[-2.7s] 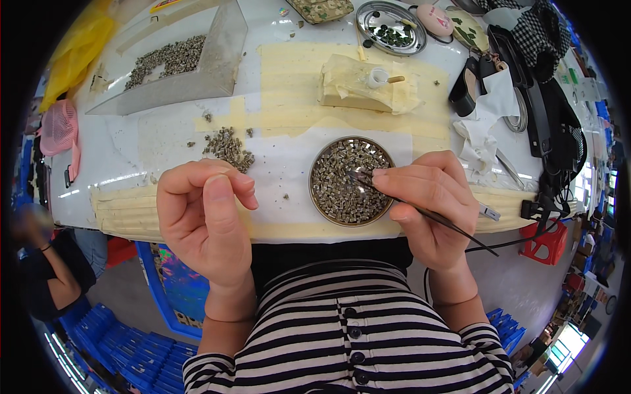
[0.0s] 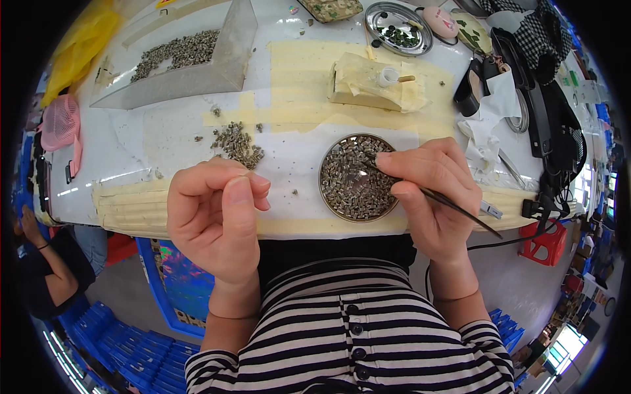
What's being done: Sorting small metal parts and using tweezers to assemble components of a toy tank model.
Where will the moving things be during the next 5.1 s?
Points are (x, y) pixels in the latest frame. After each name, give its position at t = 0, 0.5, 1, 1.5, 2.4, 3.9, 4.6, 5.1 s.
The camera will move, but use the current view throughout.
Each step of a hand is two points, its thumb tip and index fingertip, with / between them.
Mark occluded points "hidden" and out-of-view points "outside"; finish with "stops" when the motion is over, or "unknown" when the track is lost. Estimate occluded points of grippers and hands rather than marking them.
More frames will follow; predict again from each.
black tweezers: (434, 195) (434, 207) (440, 206) (427, 207) (435, 187) (431, 181) (441, 193) (442, 247)
thin brass model part: hidden hidden (246, 173) (245, 172) hidden (258, 180) (275, 159) (333, 151)
right hand: (380, 191)/(385, 168) (378, 209)/(387, 192) (384, 203)/(391, 193) (370, 207)/(380, 183) (384, 177)/(392, 164) (379, 173)/(388, 154) (390, 184)/(395, 162) (364, 252)/(376, 198)

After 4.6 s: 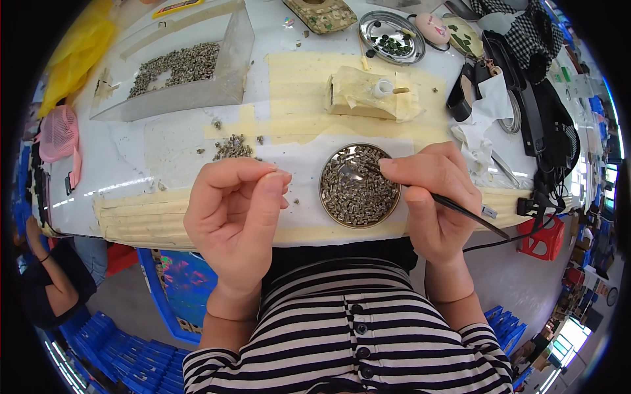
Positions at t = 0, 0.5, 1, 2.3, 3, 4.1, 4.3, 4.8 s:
black tweezers: (437, 198) (439, 250) (452, 254) (461, 210) (449, 155) (454, 167) (455, 170) (454, 175)
thin brass model part: (277, 170) (333, 163) (333, 163) (350, 185) (335, 174) (344, 181) stops
tiny metal piece: hidden (341, 180) (343, 187) (350, 196) (373, 167) (372, 173) (371, 176) (359, 178)
left hand: (274, 182)/(264, 168) (321, 171)/(317, 156) (312, 165)/(321, 157) (328, 167)/(341, 167) (315, 188)/(324, 163) (318, 186)/(338, 170) (315, 184)/(337, 169) (315, 182)/(342, 167)
right hand: (387, 191)/(392, 170) (365, 257)/(375, 207) (416, 293)/(398, 205) (419, 209)/(404, 184) (466, 140)/(420, 144) (464, 150)/(420, 155) (466, 154)/(420, 155) (460, 161)/(415, 158)

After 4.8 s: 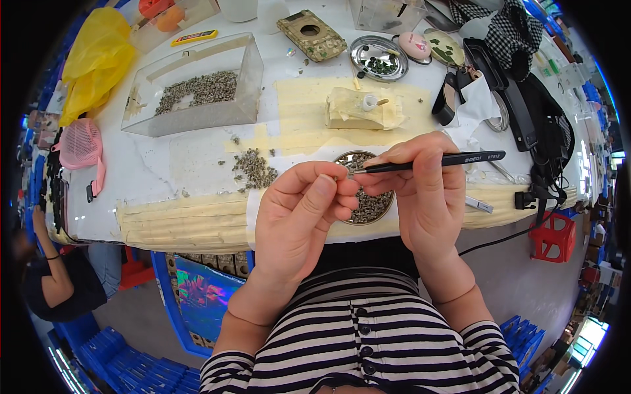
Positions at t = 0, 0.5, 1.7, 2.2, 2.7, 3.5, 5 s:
black tweezers: (429, 163) (433, 196) (430, 197) (430, 194) (425, 160) hidden (473, 122)
thin brass model part: (338, 177) (337, 174) (338, 176) (336, 176) (339, 176) (335, 172) (329, 198)
tiny metal piece: (350, 173) (342, 183) (339, 187) (339, 186) (348, 174) hidden (395, 111)
left hand: (317, 180)/(338, 167) (315, 175)/(333, 162) (320, 177)/(334, 161) (317, 178)/(331, 162) (318, 180)/(338, 163) (318, 177)/(335, 162) (313, 200)/(323, 190)
right hand: (431, 150)/(395, 154) (398, 192)/(387, 175) (390, 199)/(381, 180) (391, 197)/(380, 179) (430, 147)/(391, 153) unknown

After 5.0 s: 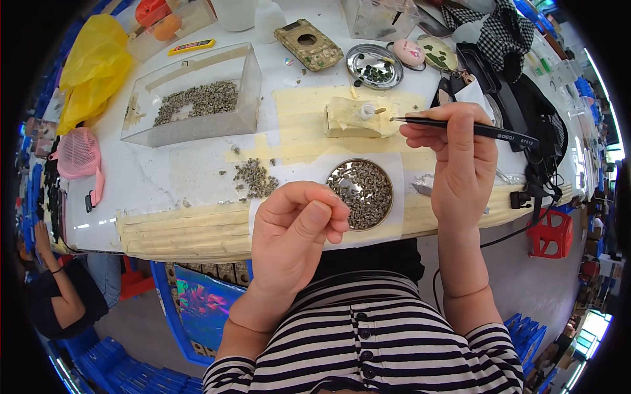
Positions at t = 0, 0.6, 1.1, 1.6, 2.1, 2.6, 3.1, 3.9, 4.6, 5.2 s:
black tweezers: (467, 127) (450, 103) (448, 106) (446, 109) (447, 109) (448, 107) (449, 183) (435, 212) (423, 179) (418, 170)
thin brass model part: (330, 206) (329, 228) (316, 216) (305, 210) (307, 218) (286, 201) (302, 180) (343, 197) stops
tiny metal piece: (391, 119) (383, 103) (379, 106) (376, 107) (376, 107) (379, 104) (348, 177) (336, 196) (338, 193) (339, 191)
left hand: (315, 208)/(325, 199) (306, 215)/(306, 198) (295, 207)/(313, 204) (292, 205)/(306, 207) (292, 214)/(299, 214) (270, 194)/(289, 202) (285, 178)/(302, 192) (326, 199)/(341, 191) (317, 194)/(336, 205) (320, 193)/(340, 205)
right hand: (461, 113)/(430, 114) (443, 89)/(416, 95) (433, 93)/(413, 97) (425, 96)/(409, 99) (423, 98)/(409, 100) (430, 93)/(413, 96) (441, 181)/(409, 160) (411, 217)/(388, 192) (424, 170)/(387, 172) (419, 155)/(382, 168)

